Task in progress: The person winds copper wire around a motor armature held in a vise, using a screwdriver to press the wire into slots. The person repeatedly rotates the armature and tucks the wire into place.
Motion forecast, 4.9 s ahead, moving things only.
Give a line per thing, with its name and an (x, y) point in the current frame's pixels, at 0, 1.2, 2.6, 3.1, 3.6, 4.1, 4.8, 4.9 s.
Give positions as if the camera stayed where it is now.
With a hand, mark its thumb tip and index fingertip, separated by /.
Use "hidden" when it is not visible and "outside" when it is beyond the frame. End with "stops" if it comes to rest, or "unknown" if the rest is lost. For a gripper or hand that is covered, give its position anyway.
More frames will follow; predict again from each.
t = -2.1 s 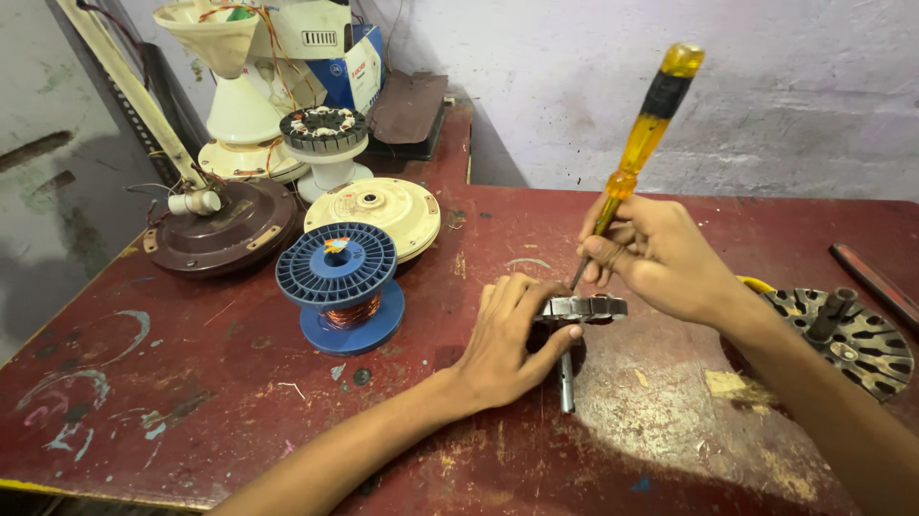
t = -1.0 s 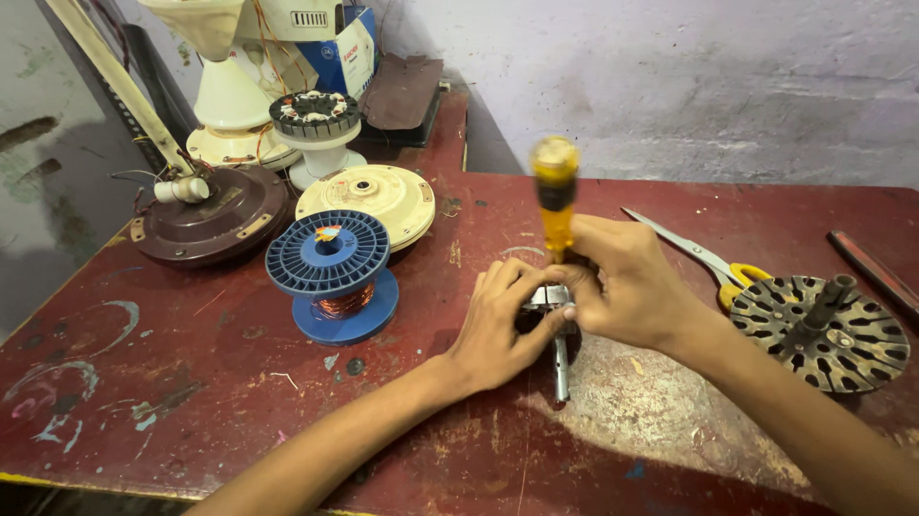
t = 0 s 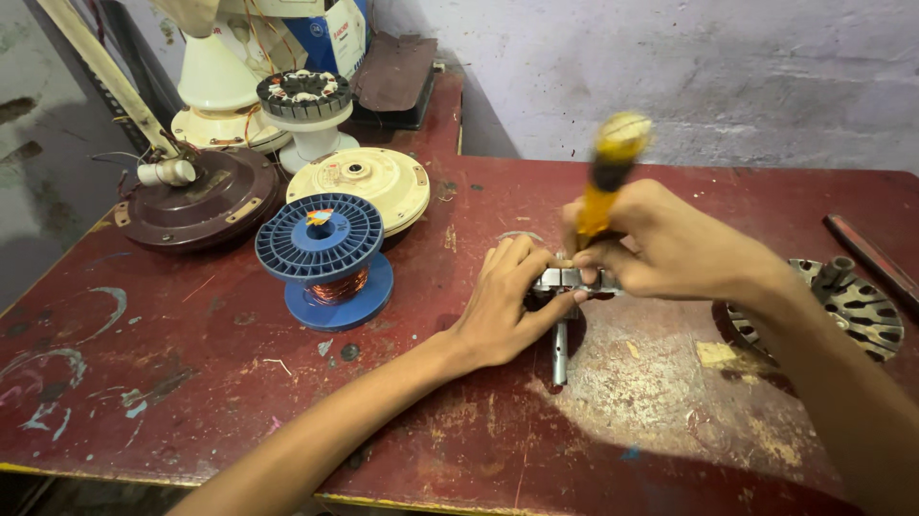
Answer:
yellow-handled screwdriver: (596, 212) (512, 231) (740, 209) (622, 155) (621, 250) (624, 256) (625, 268) (625, 268)
strand of thin copper wire: hidden hidden hidden hidden hidden hidden (548, 460) (558, 444)
left hand: (577, 300)/(562, 271) (558, 296)/(550, 261) (572, 299)/(559, 268) (556, 298)/(546, 269) (550, 299)/(540, 268) (542, 296)/(536, 270) stops
right hand: (601, 260)/(588, 262) (534, 261)/(539, 253) (645, 201)/(651, 252) (607, 176)/(636, 219) (631, 258)/(643, 274) (623, 256)/(654, 269) (555, 476)/(565, 472) (585, 431)/(598, 440)

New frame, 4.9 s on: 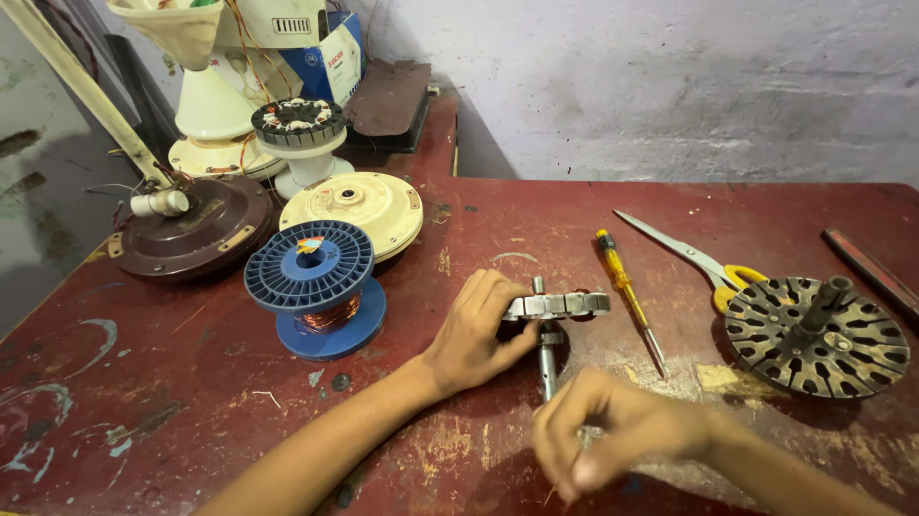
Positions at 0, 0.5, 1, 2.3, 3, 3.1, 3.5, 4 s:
strand of thin copper wire: (554, 487) (511, 392) (500, 408) (555, 322) (546, 322) (541, 328) (535, 341) (528, 361)
left hand: (533, 325)/(526, 295) (525, 330)/(525, 294) (536, 352)/(572, 327) (545, 326)/(568, 292) (534, 321)/(551, 285) (529, 320)/(546, 287) (514, 326)/(538, 290) (528, 324)/(541, 290)
right hand: (582, 474)/(598, 482) (704, 248)/(631, 259) (677, 259)/(598, 257) (561, 334)/(571, 348) (556, 333)/(554, 322) (551, 338)/(550, 329) (541, 354)/(548, 363) (532, 368)/(550, 384)

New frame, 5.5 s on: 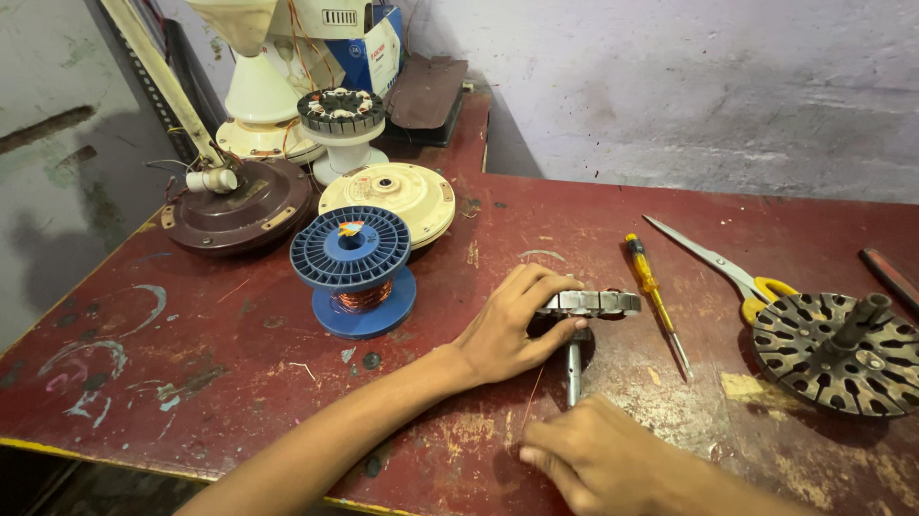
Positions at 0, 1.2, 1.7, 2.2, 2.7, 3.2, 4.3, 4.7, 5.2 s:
strand of thin copper wire: (533, 401) (525, 458) (600, 323) (621, 297) (491, 412) (480, 427) (571, 318) (563, 324) (566, 333)
left hand: (578, 328)/(578, 286) (565, 329)/(576, 278) (560, 357)/(581, 330) (584, 354)/(571, 344) (575, 344)/(566, 342) (571, 345)/(567, 322) (556, 305)/(572, 284) (550, 304)/(569, 287) (559, 300)/(578, 285)
right hand: (529, 457)/(554, 464) (526, 482)/(562, 485) (654, 303)/(625, 310) (653, 290)/(635, 269) (617, 290)/(592, 268) (605, 307)/(592, 285) (596, 320)/(591, 317) (583, 357)/(575, 365) (581, 383)/(575, 398)

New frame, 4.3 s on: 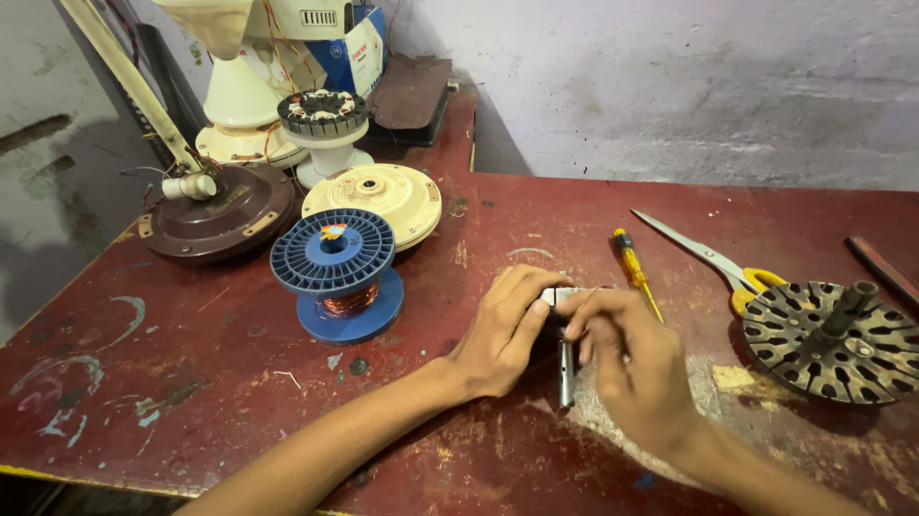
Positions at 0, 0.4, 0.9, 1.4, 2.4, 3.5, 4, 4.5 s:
silver motor armature with shaft: (564, 301) (568, 302) (568, 302) (568, 300) (565, 301) (550, 303) (545, 307) (537, 310)
blue spool of copper wire: (340, 274) (340, 274) (340, 274) (340, 274) (340, 274) (340, 274) (340, 274) (309, 277)
strand of thin copper wire: (560, 317) (553, 323) (557, 332) (520, 428) (571, 373) (627, 292) (637, 293) (615, 310)
left hand: (544, 303)/(560, 281) (538, 303)/(557, 285) (546, 298)/(566, 282) (559, 326)/(563, 285) (555, 333)/(568, 307) (512, 353)/(546, 334) (517, 334)/(532, 265) (279, 258)/(265, 215)
right hand: (585, 318)/(580, 315) (574, 356)/(566, 364) (574, 383)/(567, 399) (529, 502)/(552, 491) (616, 361)/(623, 348) (697, 264)/(686, 267) (690, 252)/(673, 255) (662, 270)/(653, 275)

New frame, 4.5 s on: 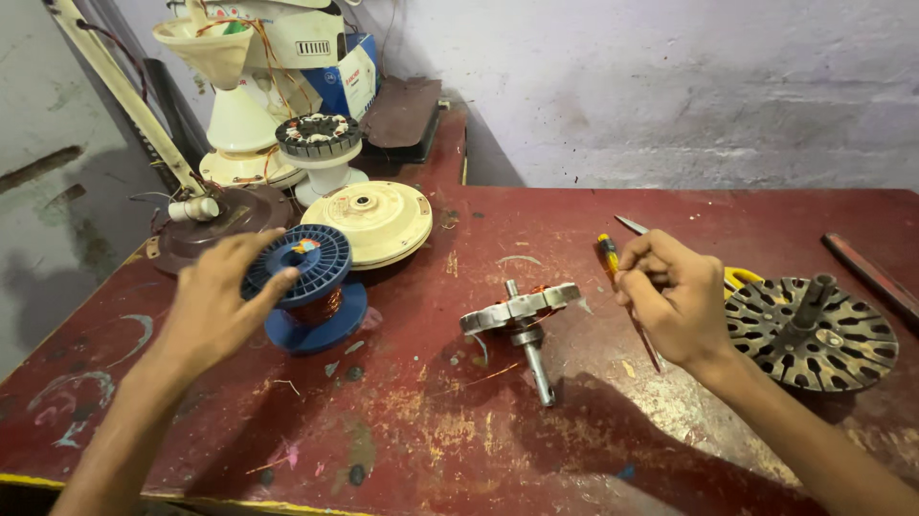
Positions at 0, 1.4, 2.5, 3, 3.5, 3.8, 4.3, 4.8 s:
silver motor armature with shaft: (520, 310) (524, 313) (525, 310) (526, 310) (534, 305) (550, 304) stops
blue spool of copper wire: (306, 287) (363, 287) stops
strand of thin copper wire: (592, 307) hidden hidden hidden hidden (599, 284) (642, 261) (609, 283)
left hand: (278, 270)/(264, 231) (180, 353)/(152, 346) (184, 399)/(336, 386) (440, 261)/(491, 302) (527, 310)/(525, 285) (552, 312)/(539, 292) (540, 310)/(530, 297) (553, 313)/(533, 293)
right hand: (633, 267)/(625, 272) (552, 317)/(543, 289) (566, 315)/(545, 286) (562, 319)/(548, 284) (596, 297)/(576, 279) (649, 258)/(656, 294) (748, 191)/(748, 208) (689, 227)/(725, 169)

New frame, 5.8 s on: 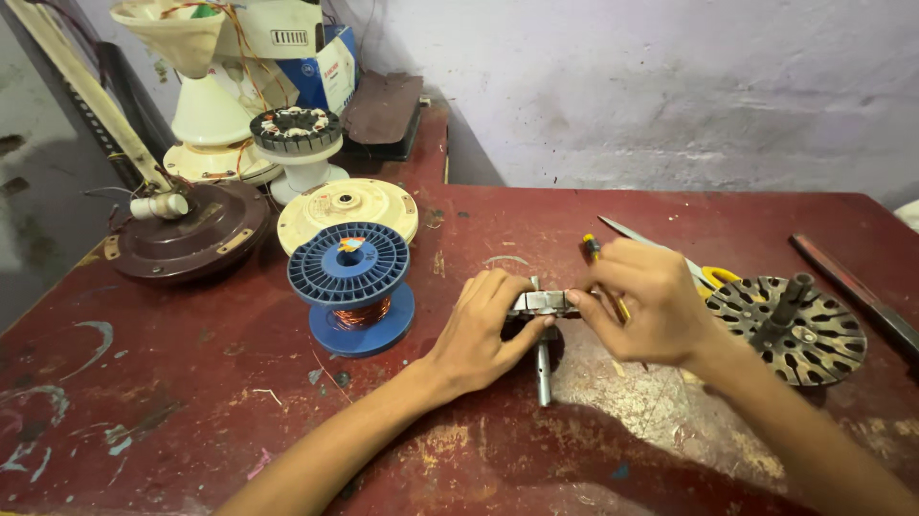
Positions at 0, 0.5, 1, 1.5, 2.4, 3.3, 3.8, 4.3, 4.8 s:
yellow-handled screwdriver: (615, 298) (615, 298) (615, 298) (615, 298) (615, 298) (615, 298) (648, 256) (740, 247) (698, 322)
strand of thin copper wire: (569, 294) (562, 292) (546, 288) (542, 288) (536, 281) hidden hidden hidden hidden
right hand: (575, 296)/(587, 293) (568, 289)/(569, 277) (549, 292)/(567, 279) (547, 287)/(598, 249) (543, 281)/(584, 266) (592, 213)/(616, 240) (615, 236)/(630, 252) (758, 246)/(758, 256) (710, 353)/(667, 356)

